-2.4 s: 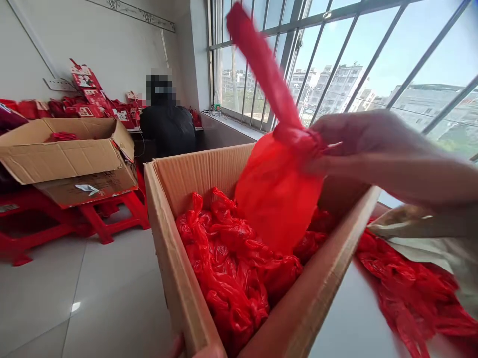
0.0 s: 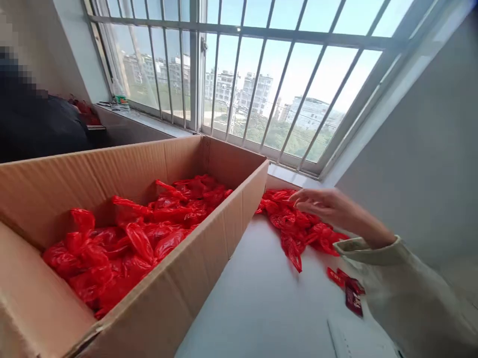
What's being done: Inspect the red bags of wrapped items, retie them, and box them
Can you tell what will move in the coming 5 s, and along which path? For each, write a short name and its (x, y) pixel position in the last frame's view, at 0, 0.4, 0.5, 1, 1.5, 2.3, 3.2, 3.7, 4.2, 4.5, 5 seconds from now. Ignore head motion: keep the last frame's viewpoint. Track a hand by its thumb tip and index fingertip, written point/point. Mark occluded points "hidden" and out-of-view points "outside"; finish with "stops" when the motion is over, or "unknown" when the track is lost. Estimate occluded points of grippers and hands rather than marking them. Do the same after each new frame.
red plastic bag of wrapped sweets: (294, 242) (297, 234) (293, 245) (298, 282) (288, 269) (300, 289) (305, 307) (306, 303) (305, 315) (305, 313) (301, 316)
maroon sweet packet with white lettering: hidden hidden hidden hidden hidden hidden hidden hidden (313, 322) (313, 326) (305, 334)
right hand: (295, 207)/(288, 206) (298, 253)/(291, 245) (302, 265)/(291, 257) (313, 302)/(304, 280) (325, 296)/(321, 295) (330, 296)/(325, 296) (321, 306)/(315, 307) unknown

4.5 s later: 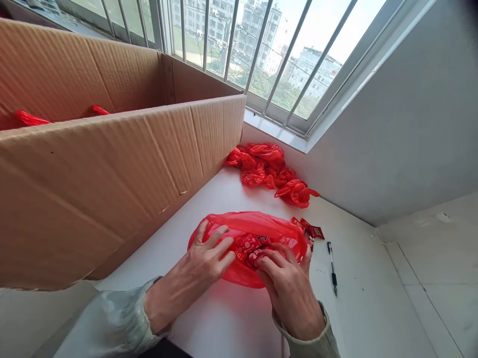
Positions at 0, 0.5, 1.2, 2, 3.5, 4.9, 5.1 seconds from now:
red plastic bag of wrapped sweets: (249, 247) (246, 250) (242, 252) (240, 248) (238, 247) (242, 249) (237, 242)
red sweet packet with pink dots: (249, 244) (249, 244) (237, 236) hidden hidden (230, 244) (221, 245)
maroon sweet packet with white lettering: (255, 257) (245, 261) (245, 259) (242, 258) hidden (226, 260) (226, 260)
left hand: (224, 253)/(232, 261) (220, 259)/(215, 263) (225, 254)/(235, 236) (230, 261)/(242, 253) (246, 273)/(247, 262) (217, 258)/(226, 238) (210, 238)/(218, 228)
right hand: (262, 267)/(255, 265) (269, 272)/(273, 230) (262, 280)/(257, 251) (257, 268)/(251, 250) (265, 260)/(261, 262) (259, 252)/(257, 243) (240, 249)/(229, 243)

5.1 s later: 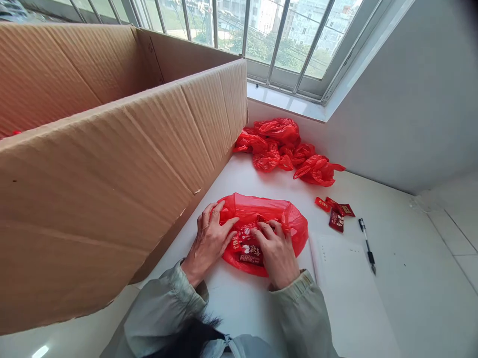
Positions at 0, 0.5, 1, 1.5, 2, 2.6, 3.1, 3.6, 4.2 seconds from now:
red sweet packet with pink dots: (245, 237) (246, 234) (252, 237) (246, 236) hidden hidden (253, 221) stops
left hand: (233, 231)/(239, 220) (230, 236)/(239, 229) (232, 232)/(236, 238) (235, 253)/(235, 240) (253, 241)/(259, 242) (267, 230)/(268, 230) (266, 227)/(267, 225) (276, 236)/(273, 233) (278, 246)/(266, 241)
right hand: (265, 238)/(253, 233) (258, 233)/(253, 230) (269, 233)/(263, 235) (258, 241)/(256, 239) (279, 228)/(273, 214) (277, 232)/(275, 226) (282, 227)/(278, 228) (279, 229)/(276, 233) (279, 231)/(281, 238)

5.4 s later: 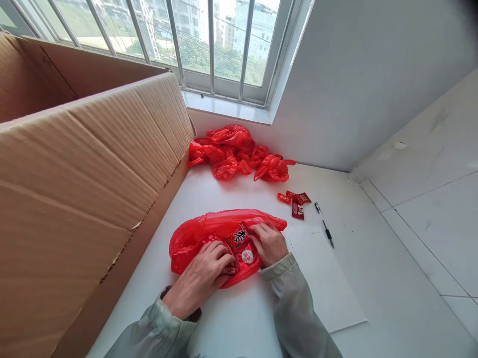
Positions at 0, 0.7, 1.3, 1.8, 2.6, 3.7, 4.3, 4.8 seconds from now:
red plastic bag of wrapped sweets: (223, 246) (239, 242) (228, 260) (214, 252) (214, 257) (241, 267) (233, 275) (222, 299)
round white and red sweet: (247, 257) (247, 257) (247, 257) (243, 257) (236, 259) hidden hidden hidden
red sweet packet with black label: (240, 236) (240, 235) (240, 235) (228, 245) (227, 240) hidden hidden hidden
red sweet packet with pink dots: (218, 241) (218, 241) (218, 241) (212, 245) (200, 251) hidden hidden hidden
maroon sweet packet with white lettering: (229, 266) (225, 262) (225, 262) (221, 265) (214, 270) hidden hidden hidden
left hand: (226, 271)/(235, 266) (216, 249)/(226, 238) (177, 262)/(189, 245) unknown
right hand: (252, 233)/(247, 231) (269, 247)/(256, 247) (280, 238)/(283, 220) (355, 174)/(358, 142) (292, 269)/(300, 191) (257, 210)/(265, 224) (256, 236)/(246, 234) (251, 245)/(244, 230)

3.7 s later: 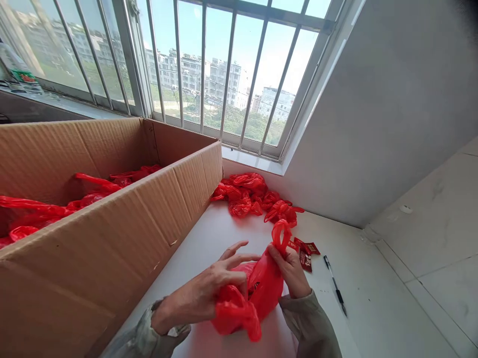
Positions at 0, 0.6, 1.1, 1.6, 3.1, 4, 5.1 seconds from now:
red plastic bag of wrapped sweets: (252, 290) (246, 298) (238, 313) (229, 316) (246, 298) (246, 300) (233, 303)
left hand: (246, 314)/(245, 307) (249, 267)/(237, 245) (250, 269)/(258, 291) (256, 296)/(250, 289) (201, 280)/(195, 297) (210, 280)/(212, 298) (243, 295)/(240, 307)
right hand: (270, 246)/(275, 262) (267, 266)/(259, 263) (263, 272)/(258, 258) (256, 319)/(251, 314) (291, 281)/(280, 281) (270, 272)/(272, 284) (251, 287)/(238, 274)

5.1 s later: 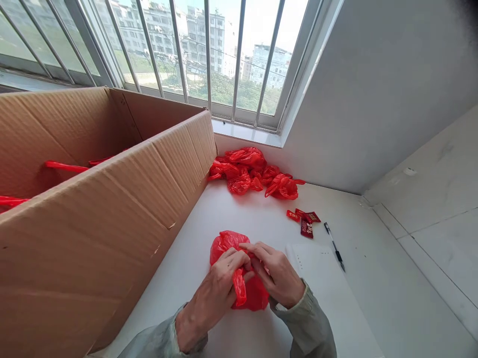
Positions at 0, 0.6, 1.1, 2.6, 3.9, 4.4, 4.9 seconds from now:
red plastic bag of wrapped sweets: (239, 271) (239, 275) (244, 280) (137, 278) (33, 301) outside outside
crumpled red plastic bag: (240, 183) (240, 183) (240, 183) (240, 183) (240, 183) (240, 183) (232, 201)
left hand: (248, 268)/(246, 278) (244, 270)/(230, 270) (241, 272)/(246, 281) unknown
right hand: (256, 260)/(241, 250) (259, 284)/(254, 289) (247, 264)/(236, 261) unknown

